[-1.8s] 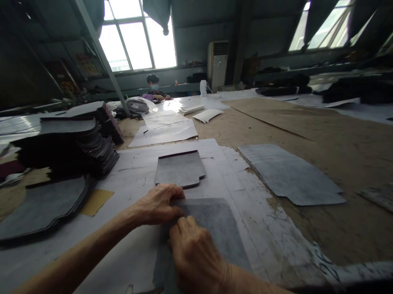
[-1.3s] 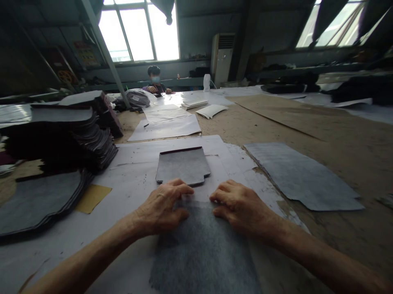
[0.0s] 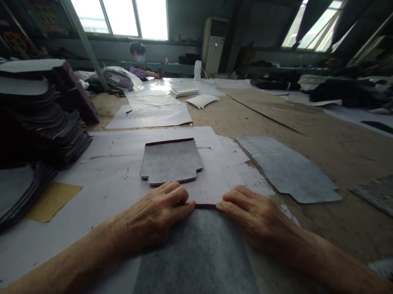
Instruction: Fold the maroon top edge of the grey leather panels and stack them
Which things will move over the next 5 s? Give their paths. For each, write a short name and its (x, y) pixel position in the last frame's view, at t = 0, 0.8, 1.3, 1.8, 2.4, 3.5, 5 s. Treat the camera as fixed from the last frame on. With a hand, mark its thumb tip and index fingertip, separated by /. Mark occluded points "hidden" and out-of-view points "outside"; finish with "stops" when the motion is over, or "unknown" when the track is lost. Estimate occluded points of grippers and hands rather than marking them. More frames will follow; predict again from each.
grey leather panel with maroon edge: (198, 252) (203, 247) (189, 251) (185, 252) (181, 248) (180, 239) (191, 254)
left hand: (178, 209)/(196, 210) (178, 210)/(199, 209) (181, 211)/(197, 211) (164, 205)/(180, 207) (158, 210)/(178, 209) (136, 241)/(155, 232) (138, 239)/(158, 231)
right hand: (231, 208)/(219, 212) (245, 217)/(225, 208) (222, 203)/(206, 201) (208, 215)/(193, 211) (189, 218)/(176, 217) (191, 213)/(158, 205) (193, 204)/(178, 201)

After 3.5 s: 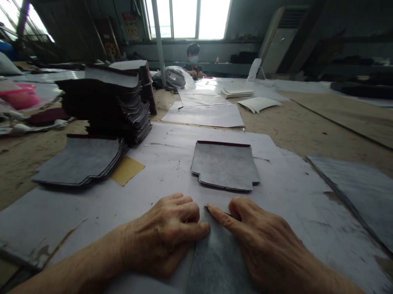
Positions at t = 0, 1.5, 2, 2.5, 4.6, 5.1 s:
grey leather panel with maroon edge: (236, 257) (247, 276) (228, 267) (258, 262) (218, 165) (212, 166)
left hand: (190, 236)/(207, 236) (194, 236)/(213, 237) (221, 233)/(224, 234) (226, 243)/(214, 248) (209, 138)/(207, 138) (202, 141)/(203, 142)
right hand: (247, 232)/(211, 209) (253, 224)/(233, 212) (263, 244)/(254, 249) (326, 248)/(338, 277) unknown

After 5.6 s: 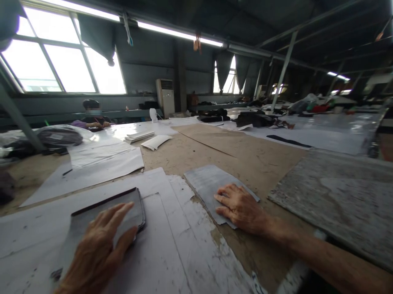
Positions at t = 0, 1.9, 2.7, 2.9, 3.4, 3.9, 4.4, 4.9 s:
grey leather panel with maroon edge: (220, 191) (199, 271) outside outside outside outside outside outside
left hand: (134, 226)/(133, 204) (172, 200)/(183, 222) outside outside outside outside outside outside
right hand: (217, 209)/(214, 201) (213, 253)/(212, 269) (157, 281)/(143, 274) (157, 274)/(147, 280) (157, 284)/(148, 290) (159, 283)/(153, 282) (175, 267)/(163, 273) (180, 248)/(170, 255)

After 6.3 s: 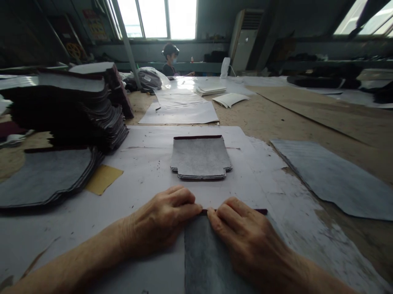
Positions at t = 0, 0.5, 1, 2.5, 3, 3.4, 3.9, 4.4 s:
grey leather panel with maroon edge: (227, 255) (226, 252) (225, 251) (235, 219) (205, 159) stops
grey leather panel with maroon edge: (335, 178) (335, 178) (335, 178) (335, 178) (335, 178) (335, 178) (335, 178) (327, 172)
left hand: (189, 213)/(204, 217) (172, 227)/(197, 220) (170, 246)/(192, 232) (194, 201)/(189, 211) (187, 134)/(185, 139) (186, 135)/(189, 133) (209, 154)/(212, 138) (236, 158)/(246, 138)
right hand: (222, 223)/(208, 223) (222, 225)/(197, 213) (221, 224)/(188, 212) (270, 201)/(275, 214) (221, 134)/(225, 137) (216, 133)/(221, 137) (252, 140)/(254, 146) (320, 178)/(323, 179)

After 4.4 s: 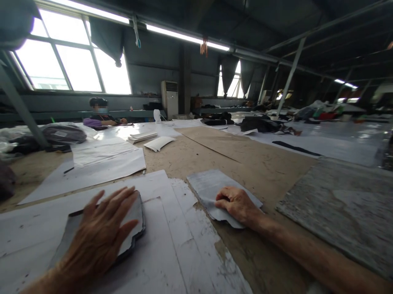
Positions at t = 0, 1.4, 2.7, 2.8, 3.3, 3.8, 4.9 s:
grey leather panel with maroon edge: (222, 193) (311, 182) outside outside outside outside outside
left hand: (135, 220)/(140, 196) (211, 209)/(210, 203) outside outside outside outside outside
right hand: (216, 202)/(218, 203) (285, 163)/(278, 171) (159, 289)/(150, 291) outside (168, 286)/(162, 287) (182, 283)/(164, 290) outside

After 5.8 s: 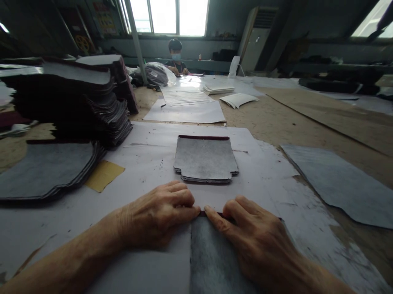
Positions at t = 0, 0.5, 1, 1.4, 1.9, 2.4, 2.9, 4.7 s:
grey leather panel with maroon edge: (236, 257) (237, 256) (238, 258) (233, 254) (227, 258) (230, 235) (219, 221) (198, 164)
left hand: (185, 214)/(202, 218) (175, 222)/(189, 230) (176, 224)/(189, 230) (206, 200)/(216, 188) (202, 213)/(210, 208) (202, 208)/(198, 217) (194, 198)/(198, 201) (184, 133)/(184, 129)
right hand: (231, 223)/(207, 212) (234, 226)/(196, 212) (239, 217)/(214, 198) (230, 218)/(218, 212) (226, 217)/(221, 215) (265, 224)/(264, 230) (274, 218)/(268, 231) (312, 176)/(314, 176)

